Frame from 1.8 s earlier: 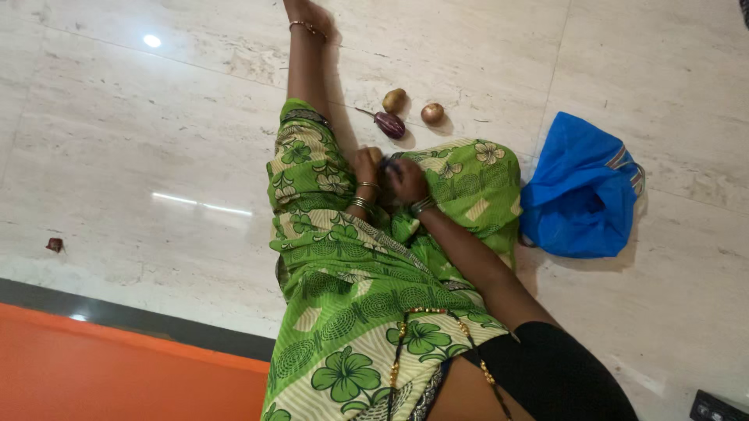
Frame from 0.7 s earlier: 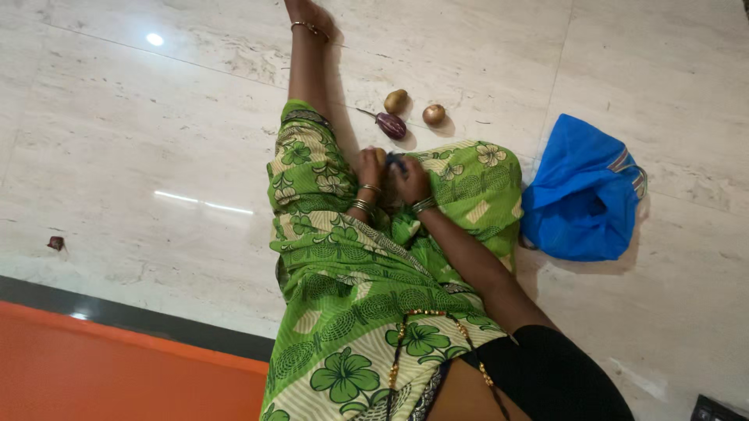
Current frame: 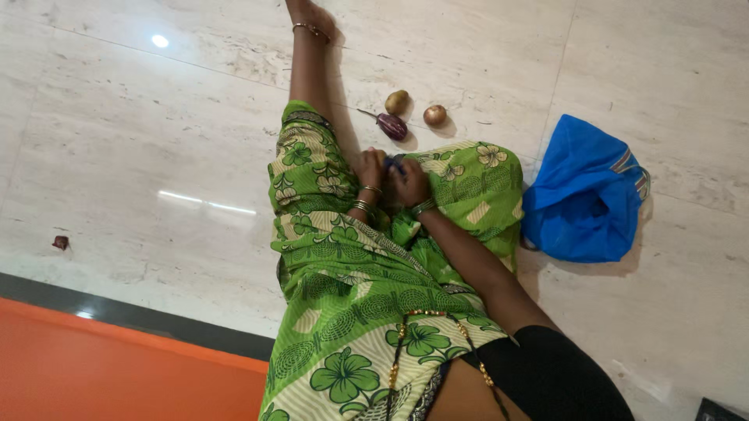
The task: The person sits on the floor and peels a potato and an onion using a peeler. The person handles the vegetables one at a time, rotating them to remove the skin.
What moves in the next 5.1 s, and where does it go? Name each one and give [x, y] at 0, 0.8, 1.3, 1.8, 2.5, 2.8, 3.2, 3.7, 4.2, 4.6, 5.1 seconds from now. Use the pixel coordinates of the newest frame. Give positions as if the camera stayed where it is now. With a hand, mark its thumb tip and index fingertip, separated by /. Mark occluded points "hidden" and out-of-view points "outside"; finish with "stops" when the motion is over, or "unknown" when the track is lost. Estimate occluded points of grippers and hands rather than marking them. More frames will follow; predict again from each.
brown potato: [382, 157] [389, 168] [395, 169] [382, 158] [388, 162] [390, 164] [390, 164] [388, 161] [376, 160] [378, 159] [383, 161]
blue peeler: [396, 164] [401, 161] [406, 162] [394, 172] [401, 161] [406, 158] [407, 159] [402, 167] [385, 182] [388, 175] [397, 165]
left hand: [373, 143]/[375, 147] [386, 150]/[379, 147] [387, 151]/[390, 153] [374, 147]/[380, 149] [377, 147]/[382, 149] [386, 144]/[386, 145] [385, 153]/[383, 150] [377, 147]/[383, 151] [374, 146]/[377, 147] [372, 144]/[372, 142] [371, 146]/[377, 148]
right hand: [394, 169]/[399, 163] [398, 163]/[402, 156] [404, 164]/[408, 156] [392, 175]/[395, 164] [398, 163]/[403, 158] [403, 161]/[409, 158] [402, 162]/[408, 156] [399, 170]/[404, 162] [387, 187]/[387, 174] [386, 180]/[391, 166] [395, 166]/[401, 159]

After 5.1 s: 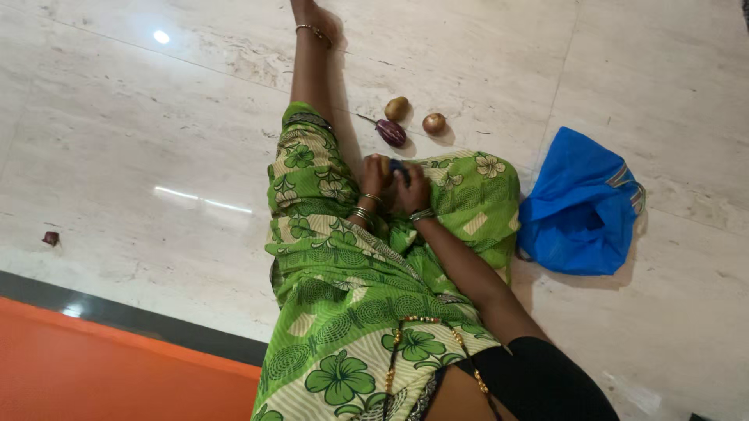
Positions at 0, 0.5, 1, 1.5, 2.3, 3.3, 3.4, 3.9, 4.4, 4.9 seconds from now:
blue peeler: [399, 170] [406, 166] [400, 174] [383, 185] [385, 181] [404, 169] [405, 167] [391, 182] [393, 174] [411, 163]
right hand: [397, 171]/[404, 164] [405, 168]/[408, 161] [395, 176]/[398, 166] [383, 191]/[381, 177] [384, 187]/[384, 175] [403, 170]/[407, 163] [404, 170]/[408, 162] [392, 188]/[390, 174] [392, 177]/[394, 167] [406, 164]/[412, 157]

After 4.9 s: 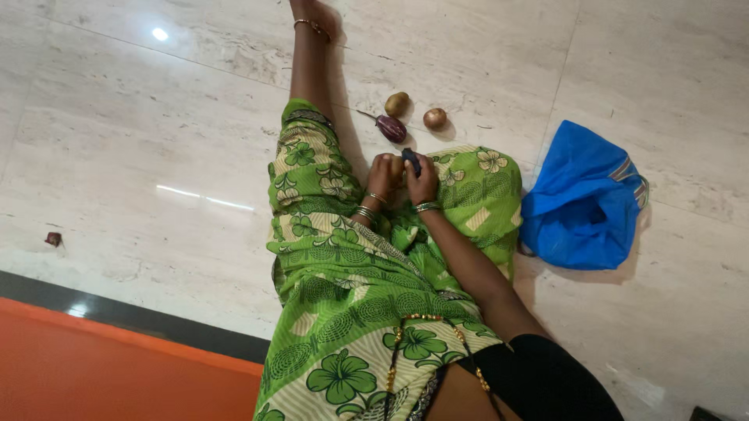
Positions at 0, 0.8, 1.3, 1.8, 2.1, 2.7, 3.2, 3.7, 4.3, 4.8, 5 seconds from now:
brown potato: [397, 166] [397, 166] [391, 166] [377, 161] [384, 162] [394, 166] [393, 165] [391, 163] [382, 162] [390, 162] [388, 161]
blue peeler: [411, 159] [411, 158] [404, 166] [385, 180] [397, 173] [408, 162] [407, 165] [403, 171] [390, 174] [403, 163] [399, 170]
left hand: [387, 151]/[391, 152] [387, 152]/[388, 152] [380, 150]/[386, 151] [369, 147]/[376, 149] [377, 150]/[382, 151] [383, 151]/[387, 150] [384, 153]/[392, 153] [379, 151]/[385, 151] stops
right hand: [406, 160]/[412, 152] [408, 161]/[412, 152] [402, 168]/[405, 159] [389, 187]/[385, 171] [396, 175]/[396, 162] [406, 164]/[410, 156] [406, 167]/[409, 157] [402, 173]/[404, 162] [392, 179]/[392, 168] [404, 165]/[408, 157] [399, 174]/[399, 159]

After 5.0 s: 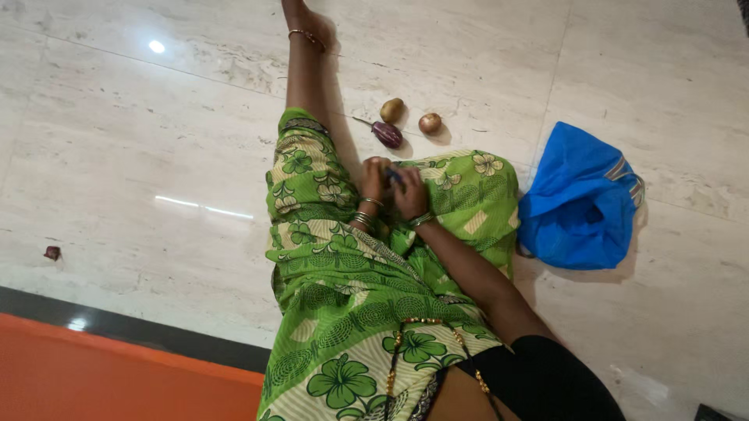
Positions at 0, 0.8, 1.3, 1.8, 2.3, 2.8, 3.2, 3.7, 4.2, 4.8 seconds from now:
blue peeler: [394, 177] [397, 174] [384, 180] [387, 175] [401, 163] [406, 159] [402, 164] [395, 172] [387, 181] [398, 168]
right hand: [395, 181]/[394, 166] [397, 176]/[397, 164] [386, 186]/[386, 173] [390, 177]/[391, 167] [402, 166]/[405, 156] [406, 164]/[409, 152] [400, 168]/[405, 158] [394, 175]/[395, 164] [388, 188]/[386, 174] [397, 170]/[399, 160]

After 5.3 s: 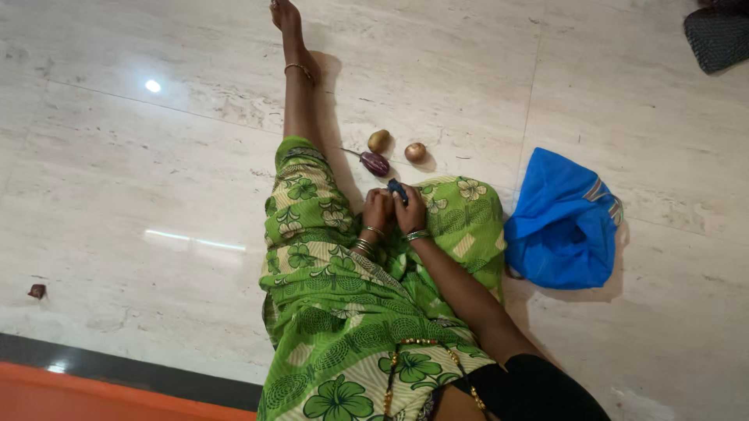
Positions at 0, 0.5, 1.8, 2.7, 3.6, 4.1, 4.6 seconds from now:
brown potato: [387, 199] [387, 198] [381, 196] [371, 194] [366, 194] [376, 196] [378, 200]
blue peeler: [398, 191] [396, 192] [393, 197] [383, 208] [377, 209] [385, 198] [397, 190]
left hand: [380, 188]/[384, 187] [380, 187]/[384, 185] [377, 184]/[379, 182] [384, 195]/[376, 184] [360, 181]/[364, 181] [370, 184]/[374, 182] [366, 189]/[375, 186]
right hand: [396, 193]/[398, 184] [395, 194]/[399, 185] [392, 199]/[395, 190] [383, 213]/[381, 200] [377, 214]/[375, 202] [387, 201]/[391, 194] [394, 191]/[391, 186]

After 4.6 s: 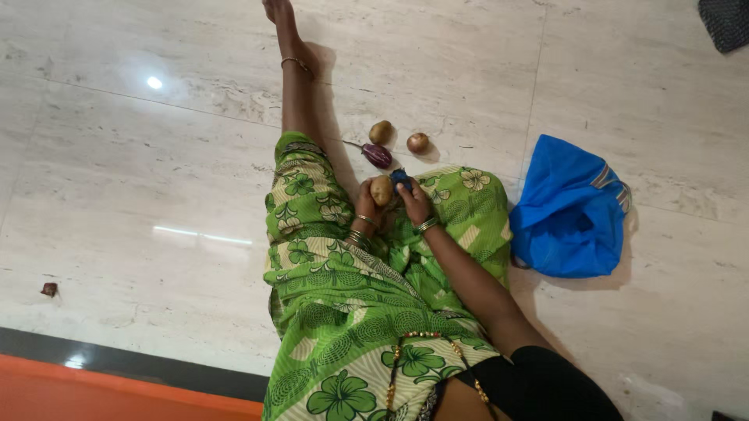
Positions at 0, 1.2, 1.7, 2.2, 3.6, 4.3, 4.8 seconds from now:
blue peeler: [400, 179] [400, 180] [387, 197] [378, 203] [389, 185] [388, 192] [379, 197]
right hand: [397, 181]/[394, 175] [402, 185]/[403, 175] [390, 203]/[388, 190] [381, 209]/[380, 195] [389, 191]/[393, 182] [388, 199]/[394, 183] [382, 203]/[381, 193]

